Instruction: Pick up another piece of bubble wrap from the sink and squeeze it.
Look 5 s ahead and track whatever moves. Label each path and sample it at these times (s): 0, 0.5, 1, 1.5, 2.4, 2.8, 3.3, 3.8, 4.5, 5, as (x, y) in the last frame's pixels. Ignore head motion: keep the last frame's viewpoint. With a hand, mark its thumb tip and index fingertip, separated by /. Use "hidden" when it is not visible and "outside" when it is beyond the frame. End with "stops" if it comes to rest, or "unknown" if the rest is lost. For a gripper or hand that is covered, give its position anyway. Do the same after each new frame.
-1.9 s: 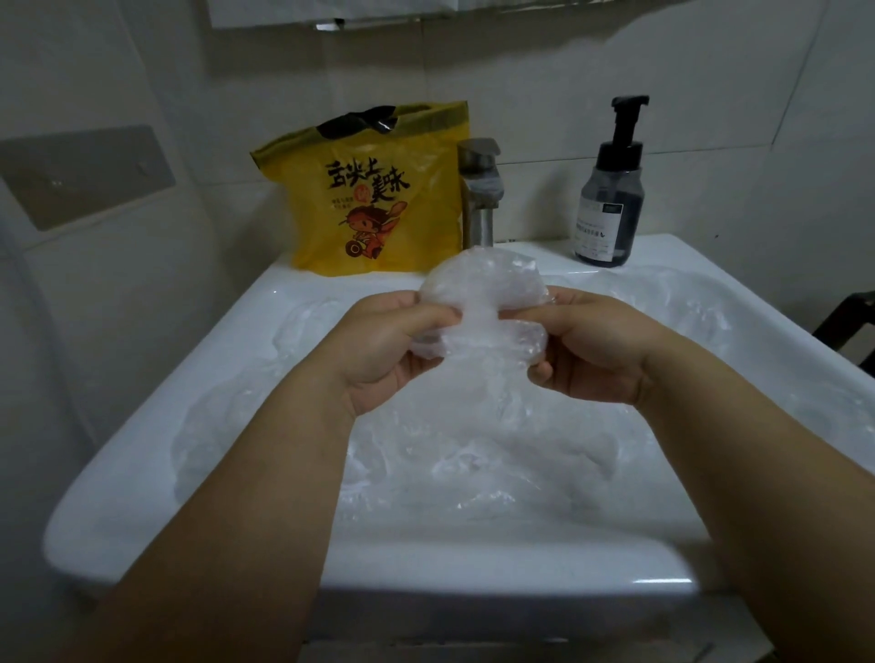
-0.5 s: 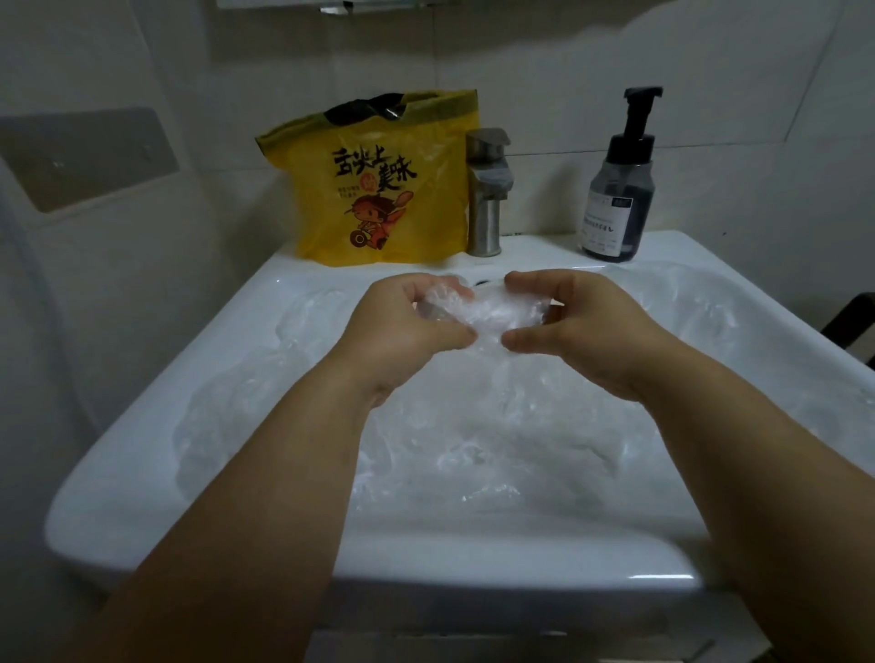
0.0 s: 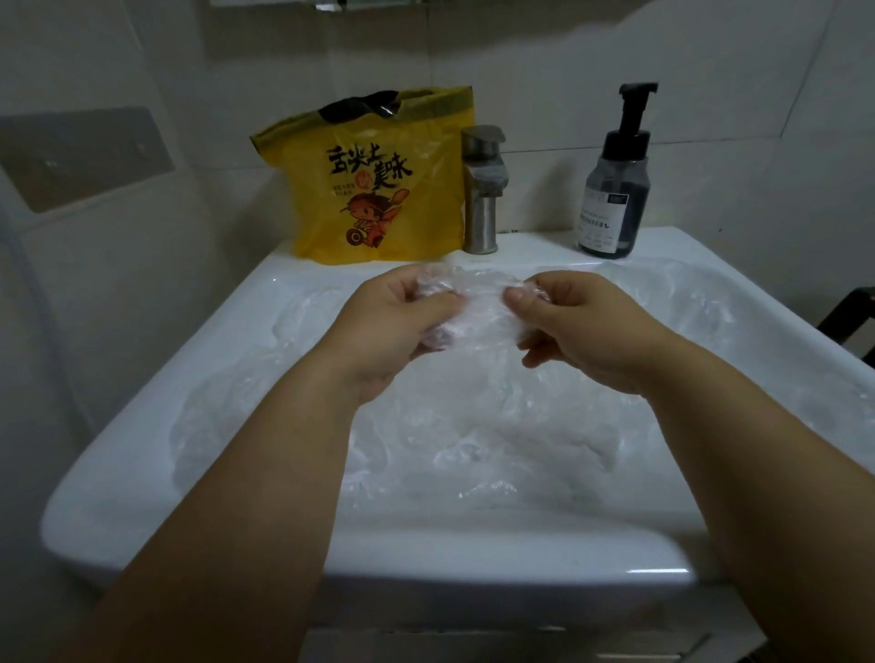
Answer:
clear plastic wrap piece: (479, 306) (494, 290) (490, 301) (484, 315) (449, 273) (448, 288) (484, 291) (483, 295) (429, 287) (444, 307)
left hand: (463, 295)/(473, 279) (484, 290)/(483, 293) (460, 302)/(478, 283) (436, 293)/(451, 298) (541, 290)/(532, 319) (440, 238)/(470, 264) (448, 278)/(460, 281) (433, 294)/(454, 283) (520, 278)/(532, 320) (428, 240)/(435, 284)
right hand: (499, 284)/(495, 312) (498, 291)/(486, 291) (515, 304)/(508, 285) (540, 279)/(526, 305) (468, 325)/(461, 343) (461, 318)/(467, 344) (514, 292)/(496, 278) (513, 278)/(514, 294) (466, 318)/(461, 338) (471, 329)/(475, 353)

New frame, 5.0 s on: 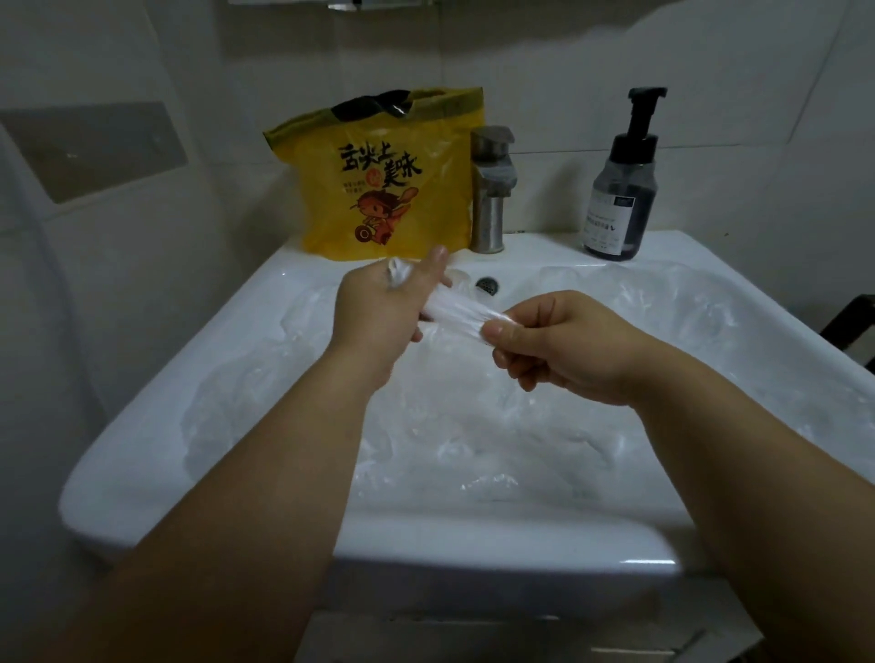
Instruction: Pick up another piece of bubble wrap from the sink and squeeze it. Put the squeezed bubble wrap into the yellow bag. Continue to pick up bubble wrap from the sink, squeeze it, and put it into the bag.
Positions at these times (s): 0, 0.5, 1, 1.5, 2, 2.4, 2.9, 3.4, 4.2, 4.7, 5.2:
clear plastic wrap piece: (451, 303) (442, 205) (359, 48) hidden hidden hidden hidden hidden hidden hidden hidden
clear plastic wrap piece: hidden hidden hidden hidden hidden (463, 300) (497, 266) (479, 265) (490, 245) (499, 250) (505, 271)
left hand: (437, 237)/(443, 281) (404, 196)/(412, 187) (339, 23)/(332, 19) (388, 82)/(384, 121) (381, 87)/(387, 125) (459, 310)/(456, 324) (495, 271)/(476, 255) (442, 256)/(440, 261) (421, 253)/(439, 262) (423, 217)/(458, 231) (414, 259)/(436, 270)
right hand: (477, 325)/(481, 349) (478, 185)/(473, 211) (454, 19)/(451, 56) (437, 41)/(436, 64) (458, 127)/(455, 149) (486, 320)/(495, 287) (534, 252)/(494, 258) (534, 229)/(529, 264) (529, 285)/(531, 281) (579, 251)/(561, 235) (583, 232)/(557, 232)

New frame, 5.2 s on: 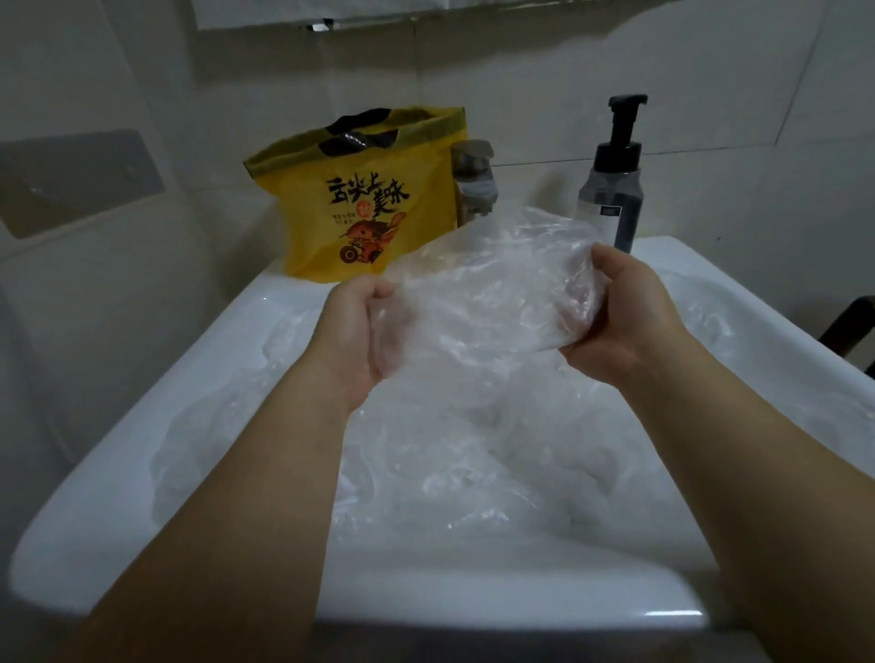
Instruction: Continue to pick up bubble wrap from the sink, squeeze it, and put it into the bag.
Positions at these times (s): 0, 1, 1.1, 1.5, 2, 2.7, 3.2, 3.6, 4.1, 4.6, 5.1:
clear plastic wrap piece: (488, 290) (471, 299) (472, 300) (477, 309) (477, 331) (500, 332) (498, 271) (533, 250) (544, 276) (505, 332) (436, 341)
left hand: (393, 281)/(417, 292) (387, 247)/(408, 264) (381, 246)/(396, 261) (378, 270)/(386, 256) (404, 308)/(395, 310) (441, 289)/(384, 243) (470, 320)/(482, 309) (500, 352)/(492, 340) (509, 384)/(504, 378) (487, 317)/(493, 331) (427, 320)/(446, 325)
right hand: (566, 247)/(541, 247) (529, 252)/(512, 262) (538, 250)/(522, 266) (553, 254)/(547, 219) (538, 302)/(535, 289) (539, 265)/(543, 272) (566, 232)/(456, 277) (509, 259)/(475, 263) (522, 248)/(487, 264) (499, 281)/(453, 305) (447, 374)/(415, 301)

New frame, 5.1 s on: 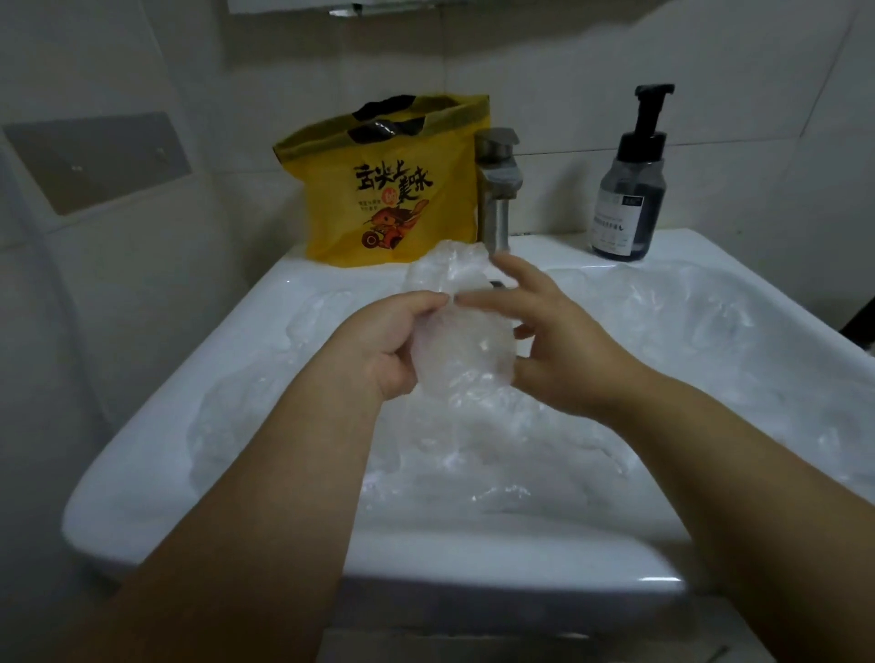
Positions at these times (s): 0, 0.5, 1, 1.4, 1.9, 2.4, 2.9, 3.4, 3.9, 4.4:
clear plastic wrap piece: (461, 323) (494, 289) (507, 321) (474, 299) (506, 308) (508, 324) (497, 313) (492, 310) (489, 277) (468, 287)
left hand: (452, 303)/(469, 309) (484, 320)/(494, 275) (492, 245)/(515, 294) (458, 277)/(468, 274) (474, 314)/(494, 289) (453, 294)/(489, 306) (496, 329)/(485, 303) (497, 309)/(493, 270) (469, 254)/(454, 227) (462, 241)/(488, 253)
right hand: (472, 354)/(444, 281) (498, 273)/(497, 299) (502, 291)/(508, 277) (480, 314)/(468, 318) (531, 306)/(508, 286) (551, 272)/(549, 307) (516, 334)/(510, 283) (511, 295)/(496, 298) (514, 294)/(504, 293) (487, 305)/(482, 304)

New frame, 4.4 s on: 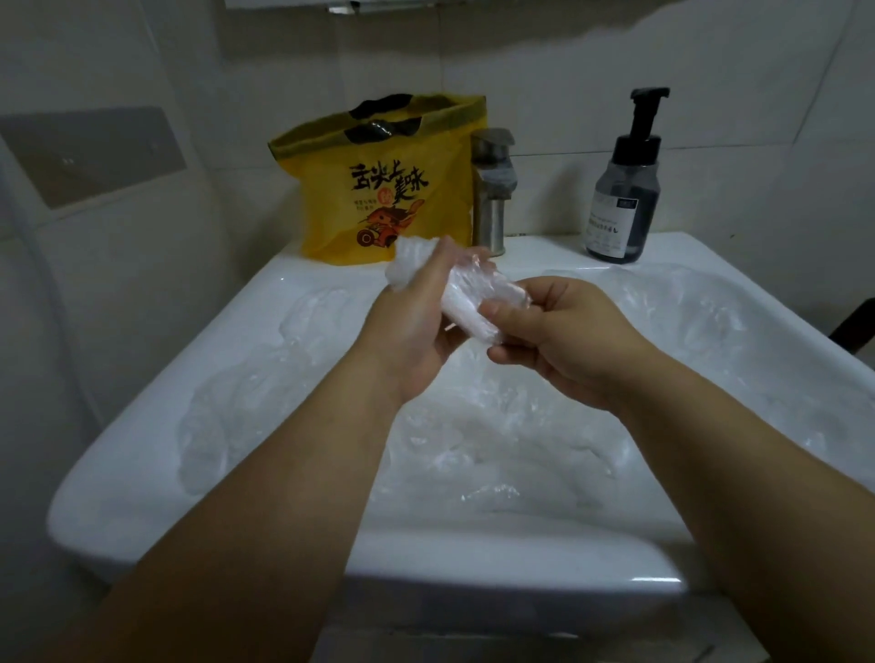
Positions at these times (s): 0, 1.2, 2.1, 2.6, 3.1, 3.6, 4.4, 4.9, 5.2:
clear plastic wrap piece: (461, 287) (503, 314) (439, 279) (465, 290) (498, 296) (497, 307) (453, 295) (411, 194) (326, 91)
left hand: (455, 241)/(481, 254) (456, 306)/(476, 294) (513, 276)/(523, 294) (455, 249)/(460, 261) (466, 296)/(478, 277) (472, 297)/(473, 297) (460, 241)/(488, 281) (373, 172)/(390, 181) (273, 82)/(283, 94)
right hand: (479, 305)/(474, 304) (538, 318)/(535, 309) (478, 313)/(468, 332) (491, 303)/(482, 312) (534, 295)/(528, 285) (527, 314)/(524, 300) (479, 321)/(473, 330) (454, 207)/(453, 223) (419, 15)/(413, 58)

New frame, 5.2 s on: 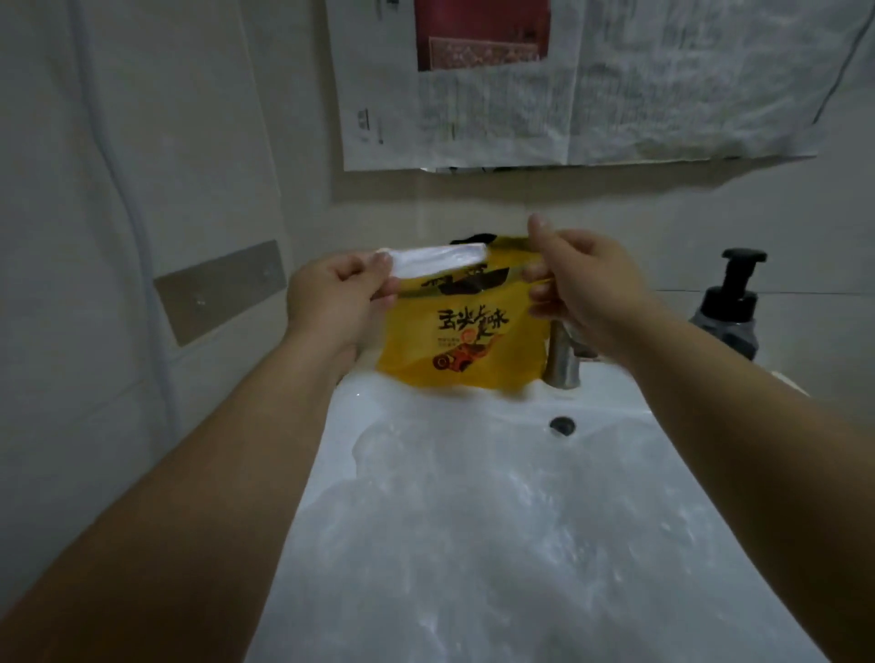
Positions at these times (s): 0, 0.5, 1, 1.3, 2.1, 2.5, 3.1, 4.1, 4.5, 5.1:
clear plastic wrap piece: hidden hidden hidden (485, 569) (609, 431) (576, 432) (558, 412) (591, 396) (575, 409) (576, 452)
left hand: (384, 255)/(391, 262) (448, 264)/(446, 276) (474, 392)/(477, 400) (474, 563)/(468, 542) (474, 461)/(427, 415) (576, 439)/(525, 413) (515, 405)/(519, 403) (533, 420)/(547, 404) (523, 409)/(532, 398) (514, 412)/(538, 388)
right hand: (526, 214)/(513, 238) (508, 221)/(494, 242) (541, 360)/(530, 381) (533, 522)/(535, 523) (654, 413)/(633, 433) (607, 417)/(570, 441) (622, 413)/(613, 421) (617, 418)/(622, 420) (632, 426)/(647, 421) (656, 407)/(646, 418)

